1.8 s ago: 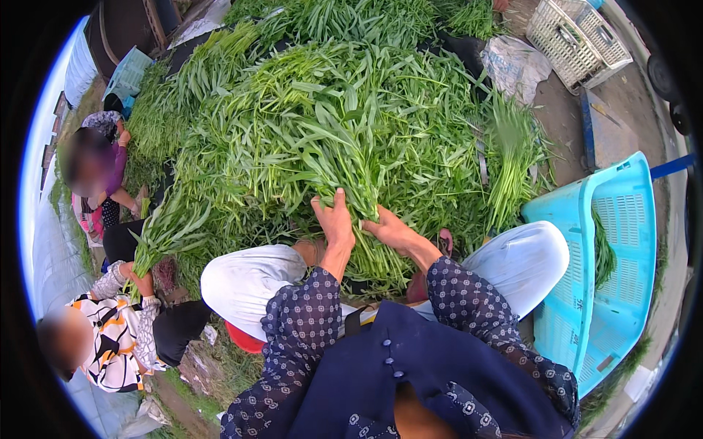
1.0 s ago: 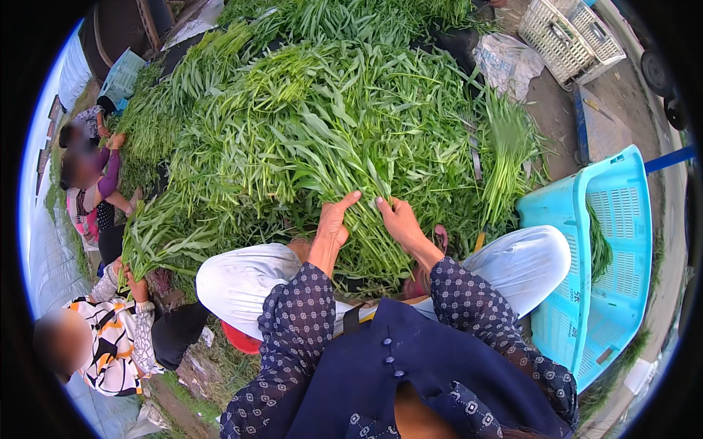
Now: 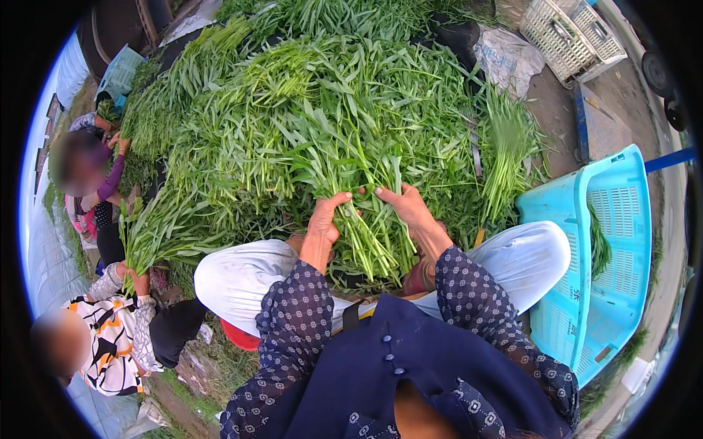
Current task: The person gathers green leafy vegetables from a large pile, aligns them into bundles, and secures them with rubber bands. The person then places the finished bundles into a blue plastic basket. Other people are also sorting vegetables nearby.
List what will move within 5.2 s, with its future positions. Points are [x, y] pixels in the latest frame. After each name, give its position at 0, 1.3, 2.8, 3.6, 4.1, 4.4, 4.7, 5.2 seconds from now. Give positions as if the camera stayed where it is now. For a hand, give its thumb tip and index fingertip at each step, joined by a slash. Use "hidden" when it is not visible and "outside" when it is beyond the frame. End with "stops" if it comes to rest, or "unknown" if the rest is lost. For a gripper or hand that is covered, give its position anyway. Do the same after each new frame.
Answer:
bunch of water spinach: [354, 187] [347, 182] [347, 183] [350, 178] [354, 188] [382, 216] [400, 225] [323, 205]
left hand: [349, 192]/[354, 188] [352, 198]/[348, 186] [355, 190]/[351, 182] [361, 191]/[357, 180] [359, 204]/[361, 189] [378, 248]/[385, 161] [371, 250]/[379, 222] [318, 230]/[325, 228]
right hand: [378, 190]/[378, 190] [352, 182]/[354, 178] [361, 185]/[369, 188] [361, 187]/[371, 196] [367, 222]/[368, 187] [411, 231]/[398, 202] [415, 250]/[398, 219] [486, 139]/[486, 145]

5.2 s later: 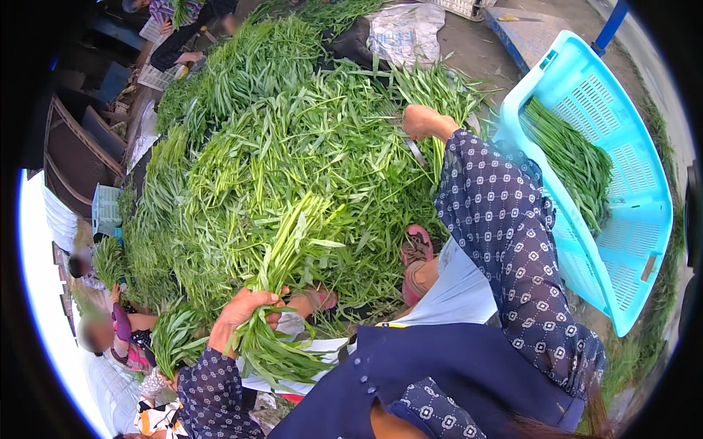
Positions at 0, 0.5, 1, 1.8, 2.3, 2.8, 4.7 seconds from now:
bunch of water spinach: [272, 280] [266, 291] [243, 319] [241, 338] [232, 337] [198, 322] [197, 318]
metal wire hand rake: [412, 146] [388, 115] [345, 294] [311, 287] [370, 224] [367, 254] [274, 283]
left hand: [275, 302]/[285, 295] [265, 316]/[274, 307] [243, 323]/[256, 323] [240, 342]/[248, 346] [234, 351]/[229, 361] [205, 334]/[207, 332] [191, 316]/[188, 293]
right hand: [405, 129]/[410, 134] [397, 143]/[403, 137] [364, 250]/[373, 234] [343, 275]/[357, 269] [388, 224]/[403, 227] [380, 234]/[399, 228] [314, 263]/[345, 262]

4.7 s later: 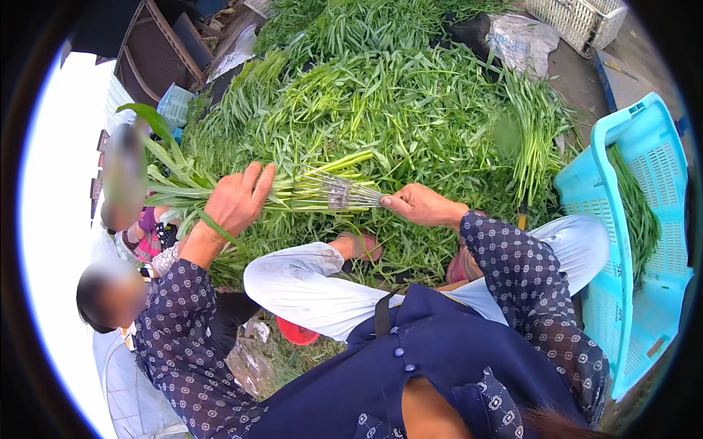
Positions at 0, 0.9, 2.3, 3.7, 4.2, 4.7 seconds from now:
bunch of water spinach: [258, 193] [267, 199] [282, 189] [295, 194] [282, 194] [289, 199]
metal wire hand rake: [351, 194] [346, 208] [468, 102] [482, 135] stops
left hand: [252, 190]/[264, 164] [259, 218]/[266, 190] [264, 213]/[284, 179] [272, 220]/[306, 174] [280, 199]/[309, 168] [290, 198]/[314, 171]
right hand: [395, 194]/[421, 207] [390, 204]/[401, 206] [475, 135]/[483, 125] [449, 159]/[441, 166] [369, 177]/[377, 161] [423, 146]/[429, 139]

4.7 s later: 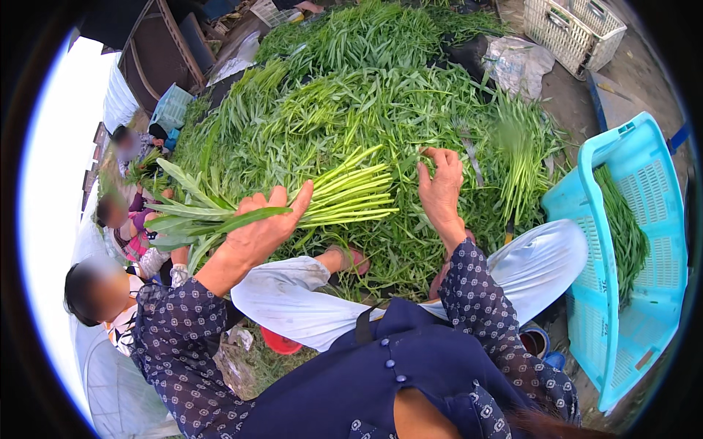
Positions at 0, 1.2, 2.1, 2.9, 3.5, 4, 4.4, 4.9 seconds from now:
bunch of water spinach: [280, 209] [293, 207] [287, 208] [288, 205] [289, 211] [270, 205] [305, 182] [398, 105]
left hand: [281, 208]/[306, 183] [294, 208]/[326, 186] [291, 211]/[318, 183] [294, 217]/[297, 214] [276, 222]/[300, 194] [271, 205]/[301, 188] [289, 183]/[316, 150] [297, 219]/[293, 191]
right hand: [412, 163]/[418, 157] [407, 165]/[414, 173] [387, 192]/[388, 188] [370, 206]/[366, 203] [370, 178]/[382, 132] [362, 218]/[338, 233] [368, 229]/[362, 221] [445, 134]/[450, 130]

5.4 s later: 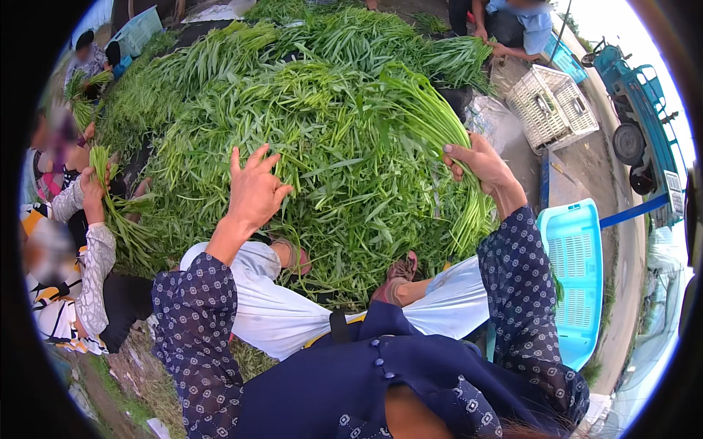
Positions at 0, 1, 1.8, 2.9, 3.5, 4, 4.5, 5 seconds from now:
bunch of water spinach: [439, 126] [358, 172] [383, 134] [343, 177] [343, 187] stops
left hand: [284, 185]/[277, 188] [360, 203]/[359, 199] [278, 161]/[284, 150] [344, 205]/[344, 204] [360, 217]/[359, 211] stops
right hand: [443, 152]/[443, 152] [366, 201]/[367, 207] [477, 180]/[474, 176] [353, 213]/[348, 212] [353, 227]/[370, 202] [366, 172]/[366, 165] [409, 152]/[404, 151] [376, 168]/[378, 164]

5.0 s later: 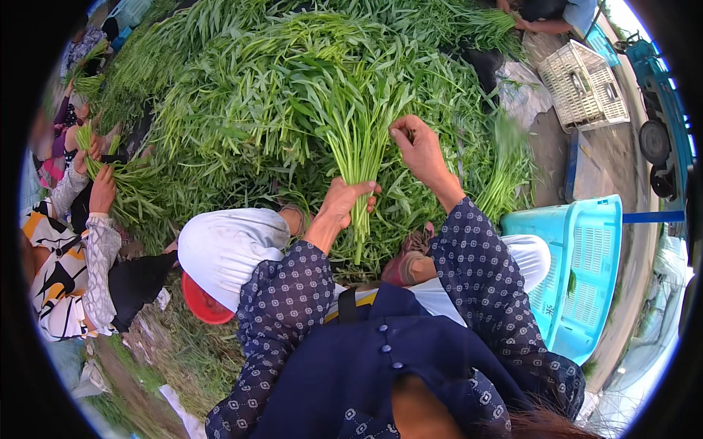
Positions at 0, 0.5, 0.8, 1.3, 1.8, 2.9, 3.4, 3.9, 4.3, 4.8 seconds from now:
bunch of water spinach: [355, 154] [359, 151] [356, 153] [352, 153] [360, 158] [361, 157] [376, 162] [374, 167] [376, 172] [381, 173]
left hand: [374, 184]/[373, 179] [376, 183]/[375, 178] [374, 180]/[378, 178] [373, 179]/[380, 178] [375, 186]/[380, 184] [343, 185]/[337, 160] [366, 191]/[363, 190] [382, 192]/[377, 196] [388, 208]/[389, 201] [392, 209]/[394, 205]
right hand: [394, 133]/[396, 128] [432, 153]/[435, 145] [366, 160]/[364, 140] [371, 137]/[374, 132] [369, 141]/[372, 138] [359, 158]/[343, 162] [380, 166]/[367, 171] [372, 177]/[363, 182] [390, 168]/[377, 178] [385, 173]/[378, 185]

